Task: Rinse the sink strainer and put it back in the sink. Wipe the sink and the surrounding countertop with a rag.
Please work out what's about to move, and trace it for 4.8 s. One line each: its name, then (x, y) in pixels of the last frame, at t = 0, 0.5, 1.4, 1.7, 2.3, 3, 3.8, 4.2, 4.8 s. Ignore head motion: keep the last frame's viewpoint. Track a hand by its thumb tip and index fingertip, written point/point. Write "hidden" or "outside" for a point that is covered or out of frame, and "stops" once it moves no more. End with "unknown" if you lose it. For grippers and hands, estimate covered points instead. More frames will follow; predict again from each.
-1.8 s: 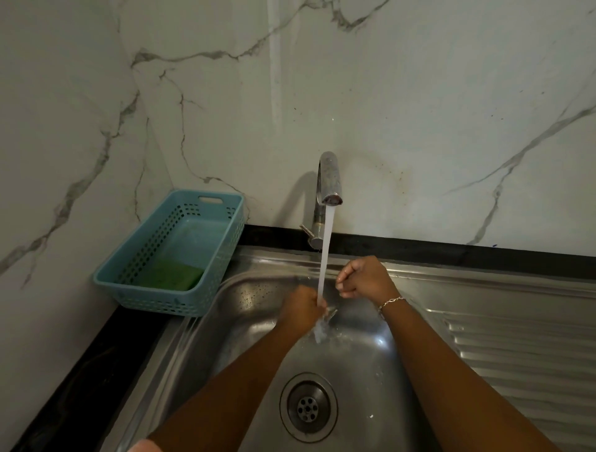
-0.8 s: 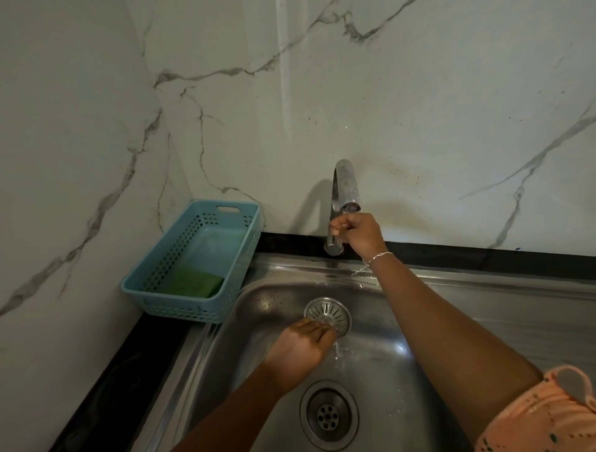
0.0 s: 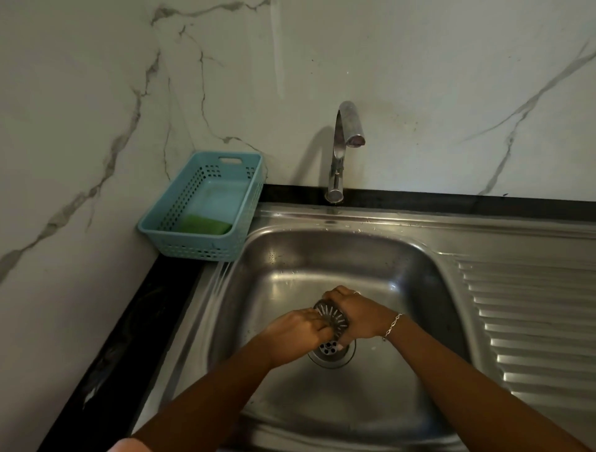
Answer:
round metal sink strainer: (329, 319) (327, 342) stops
green rag: (203, 226) (203, 226) (203, 226) (203, 226) (203, 226) (203, 226) (205, 228) (192, 206) (308, 259)
left hand: (310, 358)/(323, 351) (282, 354)/(295, 333) (307, 336)/(300, 295) (321, 320)/(304, 273) (311, 301)/(292, 253) (211, 248)/(174, 198) (215, 262)/(175, 204) (217, 269)/(174, 206) (203, 245)/(178, 209)
right hand: (335, 348)/(322, 298) (333, 346)/(324, 316) (333, 326)/(330, 290) (329, 312)/(341, 274) (319, 280)/(338, 243) (212, 216)/(217, 177) (208, 217)/(213, 214) (195, 203)/(205, 202) (310, 250)/(311, 250)

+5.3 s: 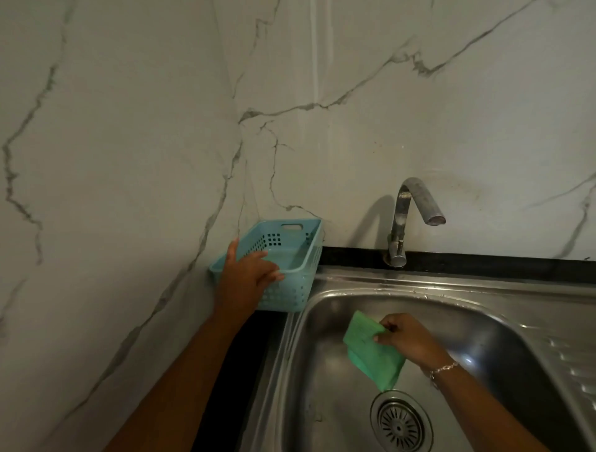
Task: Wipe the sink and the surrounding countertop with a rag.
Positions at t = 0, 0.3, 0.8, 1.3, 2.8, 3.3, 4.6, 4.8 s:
light blue plastic basket: (273, 263) (269, 250) (268, 250) (269, 241) (269, 241) (271, 243) (273, 256) (275, 262)
green rag: (374, 350) (331, 310) (311, 292) (310, 287) (294, 300) (294, 295) outside outside
left hand: (275, 272)/(272, 271) (281, 228)/(281, 228) (278, 226)/(280, 225) (280, 213)/(281, 215) (284, 216)/(280, 220) (285, 224)/(276, 229) (284, 252)/(275, 253) (283, 277)/(275, 276)
right hand: (370, 336)/(372, 336) (331, 297)/(331, 294) (312, 276)/(320, 266) (304, 314)/(309, 289) (279, 312)/(290, 286) (271, 312)/(288, 285) outside outside

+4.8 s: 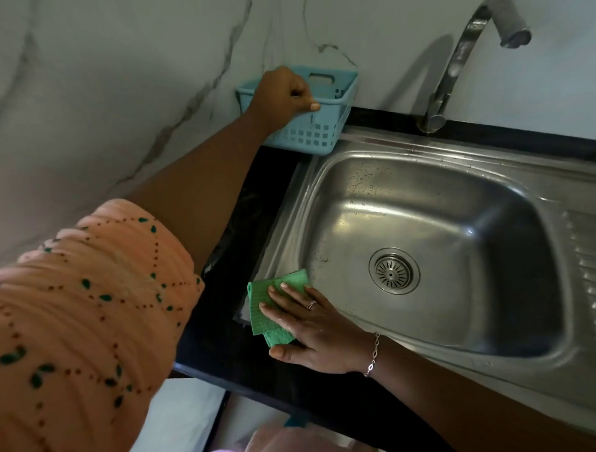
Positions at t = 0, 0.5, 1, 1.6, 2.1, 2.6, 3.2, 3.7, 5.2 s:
green rag: (277, 305) (276, 310) (293, 335) (372, 351) (468, 380) (572, 408) (587, 396) (595, 396) outside
left hand: (315, 111)/(305, 113) (301, 161)/(298, 144) (318, 272)/(313, 255) (342, 295)/(332, 274) (419, 321)/(402, 307) (415, 318)/(400, 316) (519, 341)/(500, 355) (573, 351)/(543, 327) (560, 357)/(502, 312)
right hand: (271, 346)/(260, 299) (271, 331)/(253, 295) (292, 344)/(270, 315) (378, 373)/(353, 334) (471, 404)/(450, 365) (576, 435)/(544, 385) (557, 410)/(538, 361) (546, 409)/(532, 359) outside

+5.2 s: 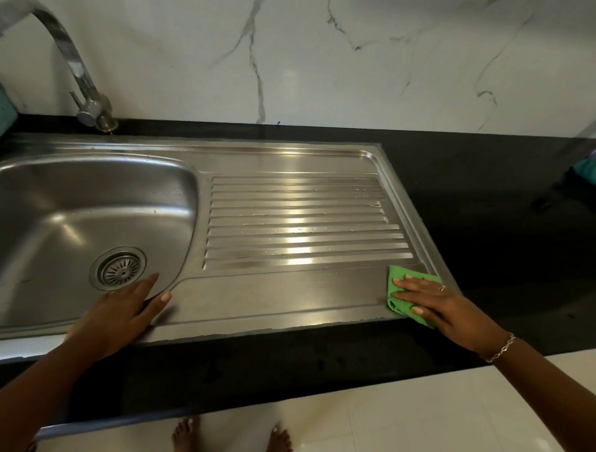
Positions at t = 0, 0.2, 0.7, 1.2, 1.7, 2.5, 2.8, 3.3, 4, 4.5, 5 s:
green rag: (413, 294) (419, 292) (423, 272) (393, 272) (255, 284) (194, 245) (213, 252) (244, 252) (386, 243) (370, 248) (234, 258)
left hand: (167, 293)/(155, 272) (163, 292)/(150, 270) (173, 289)/(157, 268) (173, 292)/(156, 271) (171, 289)/(157, 269) (185, 252)/(181, 253) (189, 245)/(185, 252) (203, 248)/(189, 248) (205, 250)/(187, 259) (200, 245)/(191, 261) (185, 239)/(195, 252)
right hand: (413, 311)/(393, 289) (420, 314)/(399, 286) (415, 293)/(406, 266) (379, 293)/(366, 266) (250, 296)/(244, 260) (184, 266)/(173, 239) (208, 268)/(199, 237) (222, 259)/(224, 227) (373, 245)/(376, 220) (358, 256)/(359, 226) (211, 272)/(212, 240)

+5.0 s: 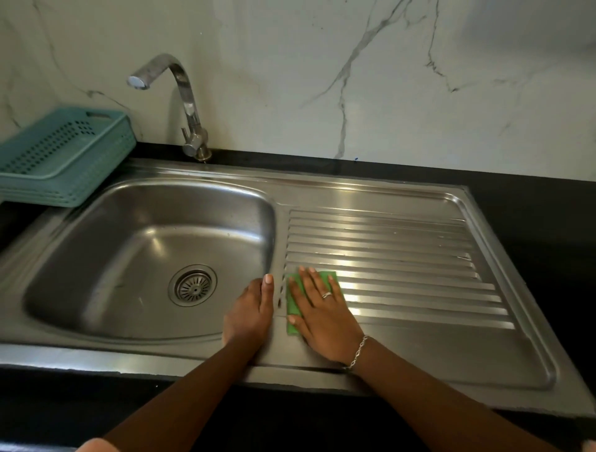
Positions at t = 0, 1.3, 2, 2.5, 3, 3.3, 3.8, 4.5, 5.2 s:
green rag: (310, 300) (368, 263) (469, 270) (459, 258) (357, 248) (300, 246) (284, 236) (355, 237) (454, 246)
left hand: (268, 276)/(271, 287) (275, 279)/(260, 275) (284, 283)/(268, 282) (287, 282)/(263, 276) (285, 281)/(264, 271) (280, 277)/(262, 268) (282, 279)/(265, 275) (282, 280)/(262, 279) (285, 284)/(264, 287)
right hand: (288, 312)/(289, 277) (351, 272)/(356, 241) (451, 272)/(463, 247) (438, 261)/(450, 237) (333, 253)/(342, 227) (278, 252)/(287, 225) (264, 241)/(273, 215) (340, 241)/(346, 217) (439, 246)/(446, 224)

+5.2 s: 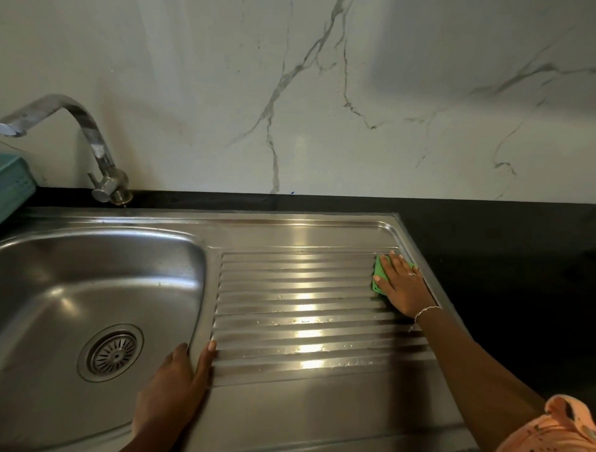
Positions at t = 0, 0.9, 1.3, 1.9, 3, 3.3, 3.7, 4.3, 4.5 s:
green rag: (390, 274) (333, 263) (248, 269) (223, 265) (303, 252) (358, 251) (379, 252) (372, 245) (352, 247)
left hand: (212, 344)/(191, 348) (219, 340)/(196, 347) (218, 339)/(199, 345) (214, 335)/(199, 343) (211, 338)/(197, 348) (210, 335)/(181, 322) (222, 310)/(198, 311) (230, 309)/(204, 312) (232, 308)/(201, 308)
right hand: (376, 276)/(382, 253) (313, 262)/(325, 242) (226, 273)/(237, 247) (200, 275)/(209, 246) (292, 257)/(296, 234) (345, 254)/(350, 233) (367, 255)/(374, 235) (353, 245)/(364, 227) (333, 245)/(345, 226)

